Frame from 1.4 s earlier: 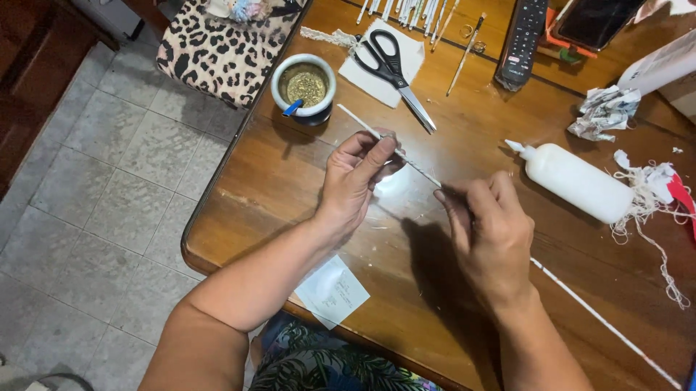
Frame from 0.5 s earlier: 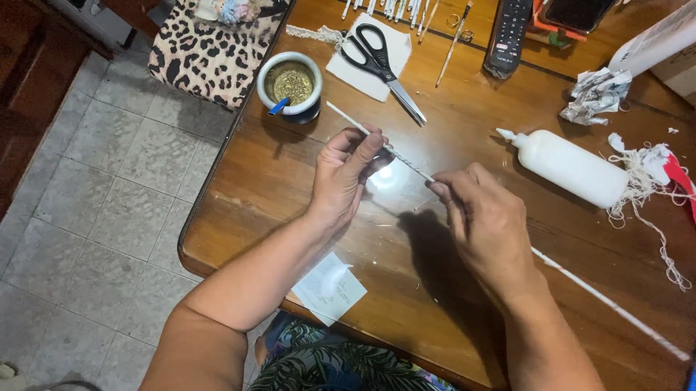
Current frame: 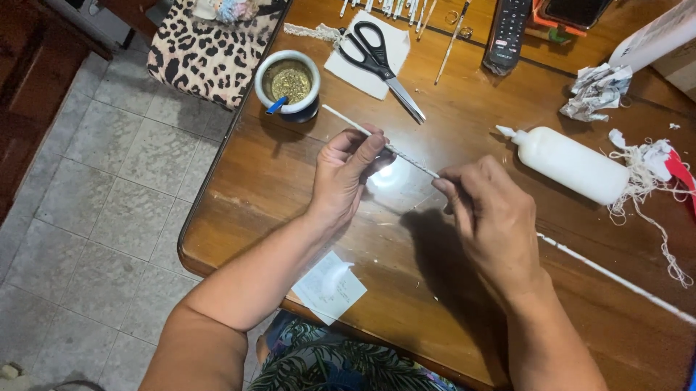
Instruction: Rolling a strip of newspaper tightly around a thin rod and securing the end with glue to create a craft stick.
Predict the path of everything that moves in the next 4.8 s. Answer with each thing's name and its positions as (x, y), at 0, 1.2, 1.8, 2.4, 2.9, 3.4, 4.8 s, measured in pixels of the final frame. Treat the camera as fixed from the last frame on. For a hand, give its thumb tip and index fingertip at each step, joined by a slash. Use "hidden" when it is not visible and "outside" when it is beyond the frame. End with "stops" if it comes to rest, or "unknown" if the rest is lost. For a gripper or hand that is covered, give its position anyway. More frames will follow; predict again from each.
rolled newspaper tube: (537, 235) (449, 200) (424, 195) (352, 138) (297, 104) (290, 99) (277, 117)
left hand: (379, 133)/(379, 130) (373, 141)/(378, 143) (396, 172)/(402, 160) (356, 141)/(358, 126) (319, 112)/(321, 94) (319, 110)/(326, 88) (348, 149)/(345, 133)
right hand: (435, 182)/(438, 179) (431, 200)/(429, 193) (425, 205)/(419, 199) (455, 208)/(448, 186) (490, 193)/(484, 178) (499, 194)/(499, 183) (491, 198)/(480, 185)

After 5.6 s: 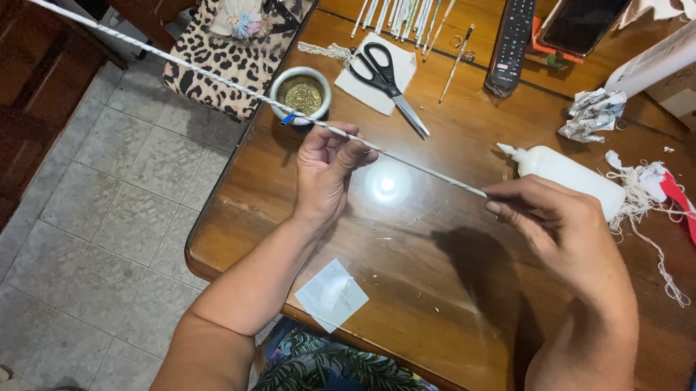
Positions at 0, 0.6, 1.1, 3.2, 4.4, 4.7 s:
rolled newspaper tube: (294, 112) (290, 117) (289, 122) (333, 134) (272, 112) (265, 117)
left hand: (358, 145)/(349, 133) (356, 148)/(351, 137) (355, 152)/(358, 145) (318, 127)/(318, 126) (237, 120)/(238, 104) (232, 124)/(236, 103)
right hand: (494, 210)/(486, 195) (501, 212)/(481, 198) (500, 210)/(495, 204) (623, 185)/(623, 171) (422, 222)/(423, 207) (424, 226)/(430, 219)

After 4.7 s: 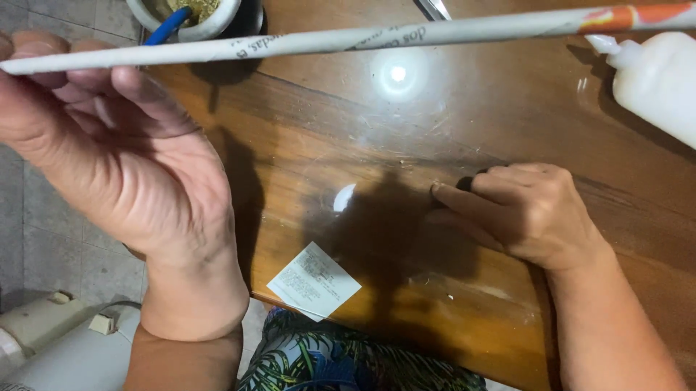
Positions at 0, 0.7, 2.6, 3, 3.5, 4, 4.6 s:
rolled newspaper tube: (98, 59) (125, 79) (221, 83) (199, 134) (147, 153) outside outside
thin wooden rod: hidden hidden hidden outside outside (585, 192) (408, 232)
white glue bottle: (666, 87) (666, 87) hidden outside stops
left hand: (5, 99)/(10, 37) (16, 81)/(72, 67) (115, 62)/(131, 53) (100, 102)/(120, 91) (57, 110)/(92, 104) (304, 228)/(329, 161) (397, 181)/(430, 132)
right hand: (435, 208)/(445, 198) (405, 207)/(412, 174) unknown

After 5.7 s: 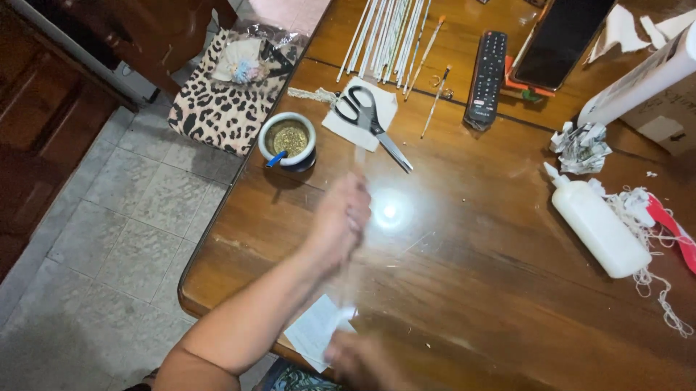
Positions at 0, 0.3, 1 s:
rolled newspaper tube: (367, 98) (349, 40) (412, 29)
thin wooden rod: (349, 288) (326, 288) (315, 307)
left hand: (358, 190)/(363, 188) (331, 141)/(350, 143) (400, 77)/(417, 58)
right hand: (335, 339)/(334, 344) (321, 378)/(325, 382) outside

